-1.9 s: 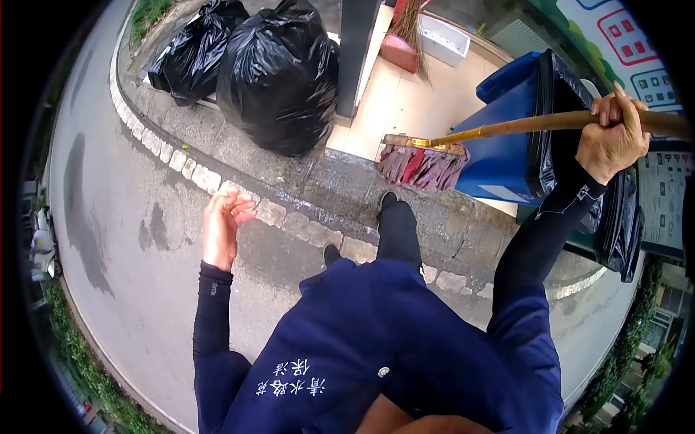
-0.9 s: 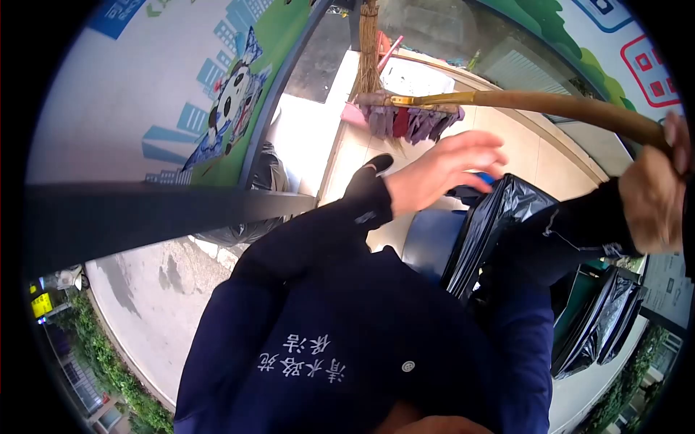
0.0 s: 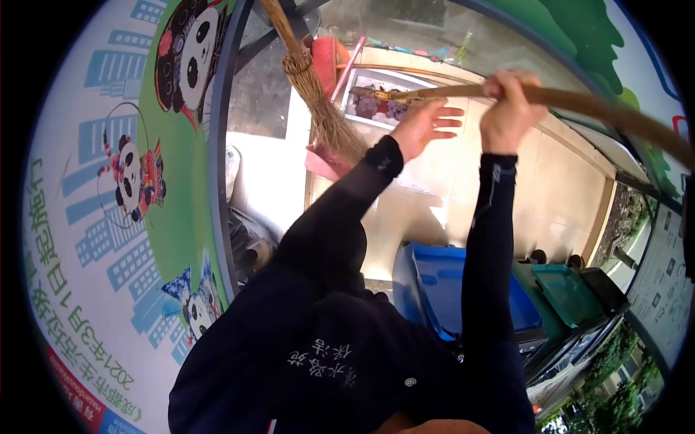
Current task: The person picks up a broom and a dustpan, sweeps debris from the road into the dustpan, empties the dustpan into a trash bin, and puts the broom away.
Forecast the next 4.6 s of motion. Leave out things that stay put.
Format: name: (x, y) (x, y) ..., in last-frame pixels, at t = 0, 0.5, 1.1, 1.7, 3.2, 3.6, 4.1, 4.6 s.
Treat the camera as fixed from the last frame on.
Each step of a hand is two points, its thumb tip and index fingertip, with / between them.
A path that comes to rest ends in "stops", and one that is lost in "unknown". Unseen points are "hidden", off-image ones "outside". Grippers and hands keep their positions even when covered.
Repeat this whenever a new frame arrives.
straw broom: (306, 85) (308, 88) (489, 202) (490, 229) (517, 251) (530, 335) (434, 369) (386, 383)
pink long-handled dustpan: (324, 161) (324, 161) (324, 161) (324, 161) (326, 263) (341, 333) (307, 355) (290, 379)
left hand: (444, 100)/(453, 104) (292, 11)/(274, 3) (540, 258)/(529, 252) (361, 145)/(361, 140) (315, 288)/(316, 285) (327, 353)/(327, 350) (301, 373)/(301, 372) (280, 390)/(282, 387)
right hand: (502, 70)/(510, 85) (429, 43)/(459, 39) (486, 175)/(515, 170) (509, 283)/(528, 271) (478, 397)/(481, 397) outside outside (360, 429)/(365, 427)

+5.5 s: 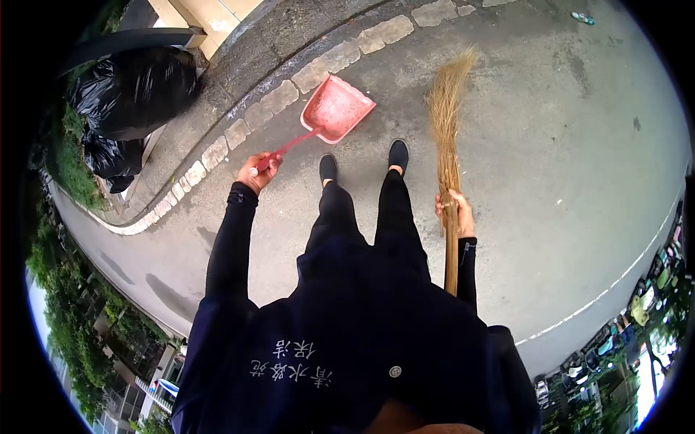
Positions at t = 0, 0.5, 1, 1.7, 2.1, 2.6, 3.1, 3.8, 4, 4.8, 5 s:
straw broom: (447, 163) (407, 183) (441, 140) (299, 177) (285, 209) (274, 242) (304, 264) (237, 272) (210, 278) (185, 250) (192, 264)
pink long-handled dustpan: (335, 112) (327, 128) (280, 143) (226, 185) (224, 188) (230, 190) (250, 214) (202, 235) (186, 240) (173, 252) (176, 256)
left hand: (268, 153)/(278, 154) (301, 147)/(304, 148) (250, 173)/(251, 177) (218, 201)/(220, 203) (214, 208)/(215, 210) (218, 207)/(220, 208) (233, 224)/(233, 227) (201, 241)/(202, 239) (184, 251)/(184, 252) (175, 268)/(176, 269) (179, 270)/(180, 271)
right hand: (451, 190)/(444, 188) (408, 234)/(421, 215) (437, 175)/(447, 165) (310, 216)/(318, 199) (299, 254)/(304, 227) (288, 282)/(293, 259) (309, 295)/(318, 278) (245, 300)/(250, 288) (218, 305)/(220, 292) (192, 269)/(194, 257) (199, 282)/(201, 269)

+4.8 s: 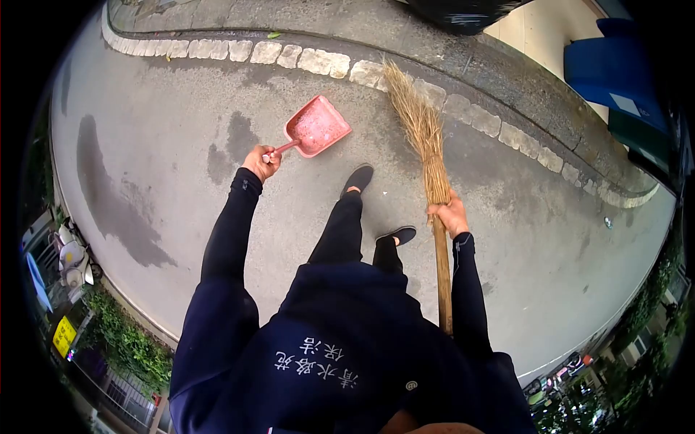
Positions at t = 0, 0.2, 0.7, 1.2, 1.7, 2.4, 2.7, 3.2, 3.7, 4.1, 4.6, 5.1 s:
straw broom: (434, 174) (374, 188) (367, 130) (416, 74) (363, 28) outside (187, 8) (136, 24) (127, 37) (106, 50) (90, 120) (104, 142)
pink long-handled dustpan: (316, 127) (299, 135) (265, 127) (262, 80) outside (236, 8) (160, 69) (108, 100) (109, 94) (100, 111) (99, 144) (107, 147)
left hand: (273, 147)/(273, 151) (266, 157)/(267, 160) (235, 157)/(237, 160) (233, 115)/(233, 116) (270, 11)/(271, 13) (217, 33)/(217, 33) (156, 91)/(165, 82) (109, 115)/(108, 114) (107, 109)/(107, 111) (96, 134)/(96, 135) (97, 165)/(97, 165) (101, 170)/(101, 171)
right hand: (428, 211)/(436, 196) (380, 229)/(390, 210) (374, 164)/(383, 148) (429, 117)/(437, 105) (382, 54)/(388, 47) (319, 9)/(329, 2) (190, 18)/(200, 10) (143, 24)/(145, 18) (128, 35)/(132, 29) (106, 50)/(110, 46) (85, 125)/(92, 114) (102, 157)/(108, 147)

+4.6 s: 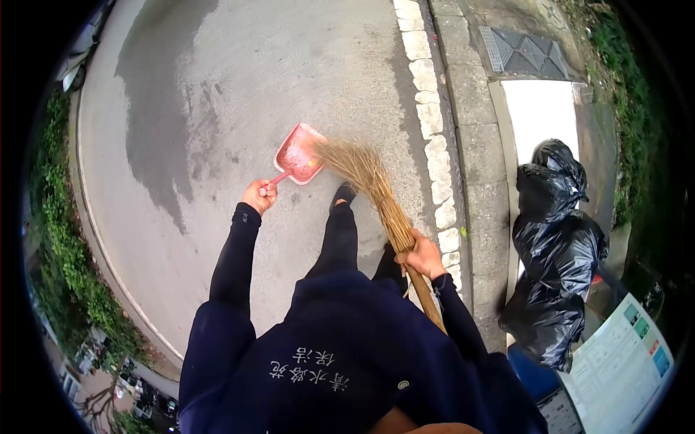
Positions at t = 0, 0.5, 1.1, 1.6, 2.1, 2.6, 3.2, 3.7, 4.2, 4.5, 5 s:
straw broom: (391, 215) (355, 249) (380, 388) (352, 420) (359, 430) outside outside (448, 432) (460, 421) (464, 427) (460, 430)
pink long-handled dustpan: (301, 154) (310, 187) (348, 313) (422, 367) (446, 401) (450, 409) (459, 419) (463, 422) (474, 411) stops
left hand: (267, 181)/(267, 182) (268, 200)/(267, 201) (326, 317)/(329, 317) (406, 367)/(407, 370) (441, 400)/(441, 400) (445, 410)/(445, 411) (458, 419)/(458, 419) (465, 422)/(465, 422) (473, 411)/(473, 412) (474, 411)/(474, 412) (470, 416)/(470, 416)
right hand: (401, 258)/(410, 234) (348, 286)/(358, 273) (354, 395)/(366, 390) (344, 422)/(341, 419) (354, 433)/(356, 430) outside outside outside/(445, 432) (455, 426)/(456, 423) (459, 432)/(460, 430) outside/(456, 433)

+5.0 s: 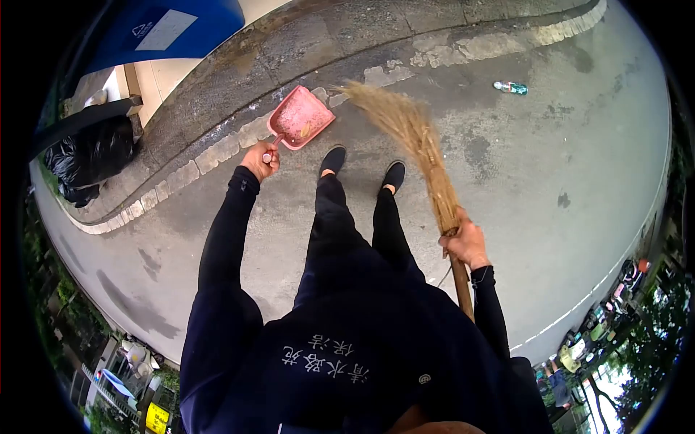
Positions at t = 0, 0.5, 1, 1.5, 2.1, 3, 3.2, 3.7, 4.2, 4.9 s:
straw broom: (438, 184) (490, 196) (462, 212) (476, 172) (404, 162) (394, 183) (380, 174) (392, 181) (402, 173) (399, 184)
pink long-handled dustpan: (300, 118) (405, 117) (411, 124) (345, 137) (282, 151) (266, 160) (266, 162) (268, 163) (270, 162) (278, 157)
left hand: (274, 146)/(272, 149) (377, 128)/(379, 130) (389, 135)/(391, 139) (310, 168)/(306, 172) (259, 174)/(259, 179) (261, 178)/(264, 174) (265, 180)/(265, 176) (267, 181)/(266, 178) (269, 183)/(268, 178) (276, 167)/(274, 171)
right hand: (444, 239)/(455, 212) (491, 237)/(499, 214) (461, 249)/(466, 236) (470, 200)/(473, 192) (410, 198)/(416, 178) (409, 235)/(420, 199) (394, 216)/(402, 185) (407, 229)/(418, 195) (411, 212)/(417, 193) (419, 237)/(426, 199)

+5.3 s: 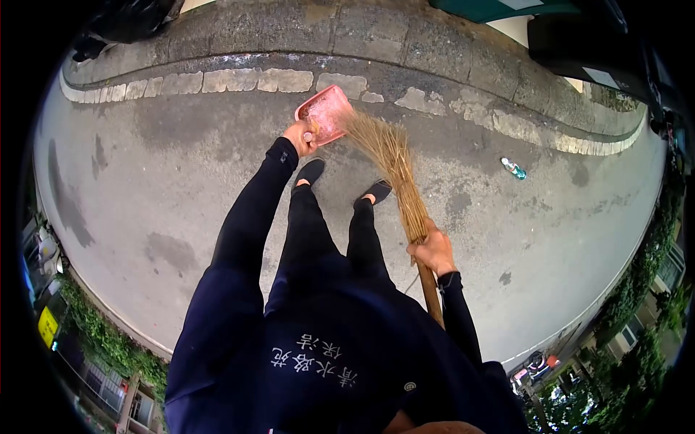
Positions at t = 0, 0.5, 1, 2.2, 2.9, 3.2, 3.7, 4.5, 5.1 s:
straw broom: (409, 201) (426, 159) (395, 161) (378, 155) (385, 184) (390, 151) (382, 169) (319, 203) (379, 237)
pink long-handled dustpan: (324, 115) (297, 103) (294, 101) (271, 122) (269, 123) (270, 124) (256, 139) (234, 155) (237, 175)
left hand: (313, 127)/(314, 128) (277, 120)/(277, 123) (281, 113)/(283, 115) (260, 137)/(263, 137) (262, 136)/(260, 138) (263, 137)/(261, 139) (229, 170)/(229, 172) (216, 184)/(215, 187) (211, 201)/(209, 204)
right hand: (412, 249)/(425, 221) (425, 193)/(440, 172) (396, 202)/(409, 175) (383, 195)/(393, 169) (394, 238)/(410, 200) (392, 191)/(405, 167) (385, 214)/(402, 184) (320, 246)/(334, 221) (368, 271)/(381, 259)

